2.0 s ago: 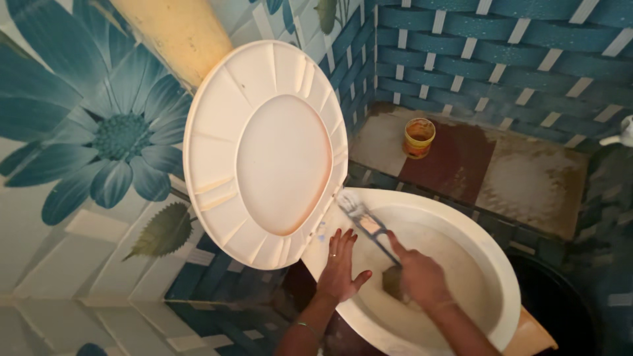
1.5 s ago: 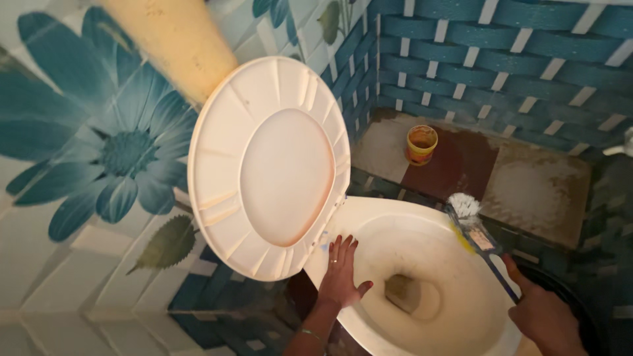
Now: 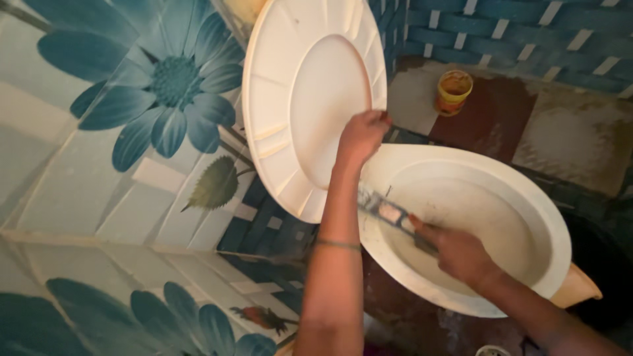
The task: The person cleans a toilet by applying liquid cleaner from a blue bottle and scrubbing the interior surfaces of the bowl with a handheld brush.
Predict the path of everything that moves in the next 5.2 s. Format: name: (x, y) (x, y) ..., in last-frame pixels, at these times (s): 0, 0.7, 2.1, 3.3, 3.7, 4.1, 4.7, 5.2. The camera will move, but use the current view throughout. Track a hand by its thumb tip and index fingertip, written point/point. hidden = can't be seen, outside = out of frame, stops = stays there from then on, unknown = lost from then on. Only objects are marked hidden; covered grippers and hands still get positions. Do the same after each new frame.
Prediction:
toilet brush with white and yellow bristles: (405, 223) (422, 197) (407, 170) (380, 135) (361, 150) (359, 129) (397, 116) (407, 122)
left hand: (386, 125)/(387, 123) (384, 139)/(384, 133) (276, 71)/(284, 38) (278, 74)/(268, 36) (272, 74)/(267, 37) (277, 82)/(272, 40) (284, 83)/(283, 52) (283, 80)/(293, 65)
right hand: (443, 257)/(415, 220) (447, 234)/(427, 194) (394, 184)/(408, 155) (381, 166)/(408, 102) (364, 185)/(388, 119) (350, 166)/(379, 108) (384, 135)/(412, 94) (387, 138)/(412, 93)

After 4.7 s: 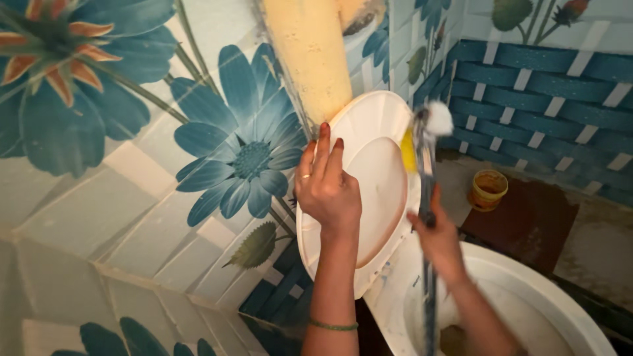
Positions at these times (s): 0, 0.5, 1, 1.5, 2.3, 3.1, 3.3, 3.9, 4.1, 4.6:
toilet brush with white and yellow bristles: (427, 203) (435, 210) (433, 227) (435, 210) (442, 252) (443, 256) (437, 270) (434, 267) (445, 255) (425, 252)
left hand: (334, 166)/(339, 144) (334, 163)/(344, 154) (336, 166)/(345, 159) (339, 164)/(347, 161) (337, 172)/(349, 162) (348, 185)/(364, 182) (351, 207)/(362, 204) (355, 220)/(346, 195) (354, 219)/(343, 195) (356, 224)/(341, 192)
right hand: (412, 217)/(443, 185) (415, 220)/(443, 185) (412, 236)/(440, 205) (415, 224)/(443, 187) (421, 258)/(450, 227) (425, 247)/(448, 229) (420, 274)/(447, 248) (417, 265)/(435, 246) (427, 242)/(436, 232) (410, 240)/(430, 233)

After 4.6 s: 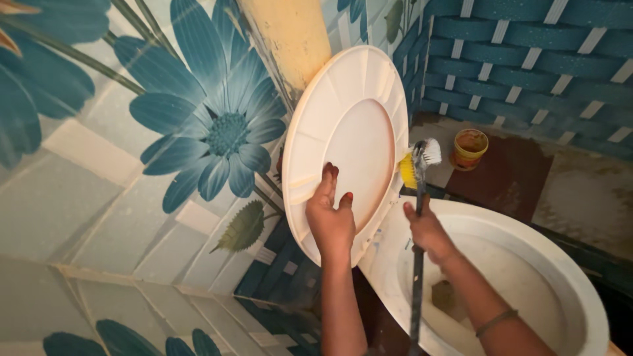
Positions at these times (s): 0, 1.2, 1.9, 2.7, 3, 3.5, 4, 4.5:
toilet brush with white and yellow bristles: (420, 220) (427, 224) (429, 233) (405, 283) (411, 280) (408, 295) (395, 301) (400, 295)
left hand: (350, 199)/(330, 168) (364, 209)/(339, 175) (343, 189)/(338, 166) (290, 184)/(285, 170) (274, 182)/(266, 172) (270, 181)/(271, 171) (266, 185)/(267, 175) (269, 186)/(267, 176)
right hand: (404, 210)/(423, 200) (413, 219)/(437, 203) (419, 234)/(429, 210) (414, 317)/(413, 269) (424, 320)/(424, 273) (422, 330)/(411, 278) (420, 330)/(403, 282) (428, 328)/(414, 282)

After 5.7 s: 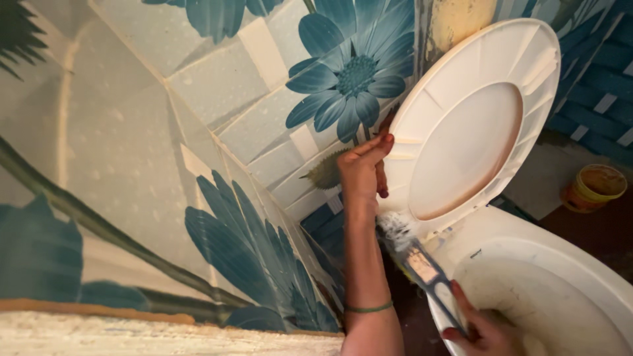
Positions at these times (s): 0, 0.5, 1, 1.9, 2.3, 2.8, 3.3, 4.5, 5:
toilet brush with white and yellow bristles: (439, 287) (463, 228) (507, 239) (521, 188) (552, 202) (519, 198) (538, 204) (501, 287) (547, 297)
left hand: (389, 138)/(392, 134) (394, 141)/(394, 135) (396, 139)/(396, 130) (401, 146)/(400, 137) (417, 150)/(408, 136) (448, 166)/(423, 137) (462, 182)/(444, 148) (458, 212)/(450, 201) (465, 282)/(466, 267)
right hand: (453, 331)/(464, 288) (455, 272)/(484, 227) (489, 281)/(527, 241) (492, 214)/(534, 177) (514, 225)/(554, 197) (498, 223)/(544, 192) (520, 207)/(550, 191) (484, 297)/(511, 283) (524, 300)/(557, 296)

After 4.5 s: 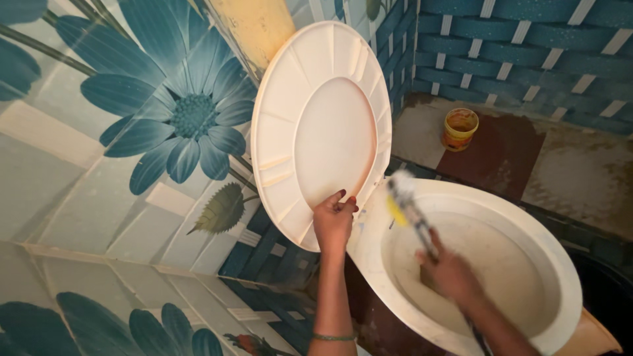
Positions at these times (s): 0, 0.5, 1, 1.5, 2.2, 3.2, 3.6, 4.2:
toilet brush with white and yellow bristles: (425, 237) (460, 224) (457, 232) (496, 238) (600, 322) (443, 348) (378, 332) (367, 266)
left hand: (354, 199)/(345, 191) (397, 251)/(392, 237) (453, 347)/(438, 305) (457, 337)/(441, 300) (446, 322)/(440, 274) (368, 256)/(376, 254) (332, 247)/(350, 250) (338, 271)/(343, 256)
right hand: (416, 255)/(431, 228) (445, 238)/(467, 218) (447, 248)/(470, 228) (487, 258)/(517, 240) (583, 355)/(623, 326) outside outside/(401, 345) (352, 276)/(373, 268)

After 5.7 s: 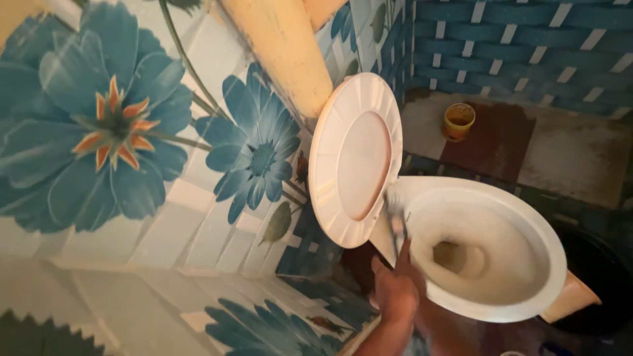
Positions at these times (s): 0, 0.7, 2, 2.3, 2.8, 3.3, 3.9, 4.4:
toilet brush with white and yellow bristles: (401, 235) (403, 245) (485, 311) (516, 318) (572, 269) (447, 271) (522, 284) (452, 257)
left hand: (401, 274)/(375, 254) (399, 276)/(372, 254) (407, 279)/(394, 259) (421, 294)/(408, 280) (419, 298)/(413, 286) (409, 294)/(408, 288) (413, 285)/(410, 279) (406, 291)/(404, 291)
right hand: (401, 248)/(417, 224) (401, 268)/(427, 250) (494, 343)/(500, 317) (523, 348)/(529, 318) (598, 298)/(596, 278) (448, 278)/(448, 263) (545, 304)/(537, 290) (470, 272)/(470, 274)

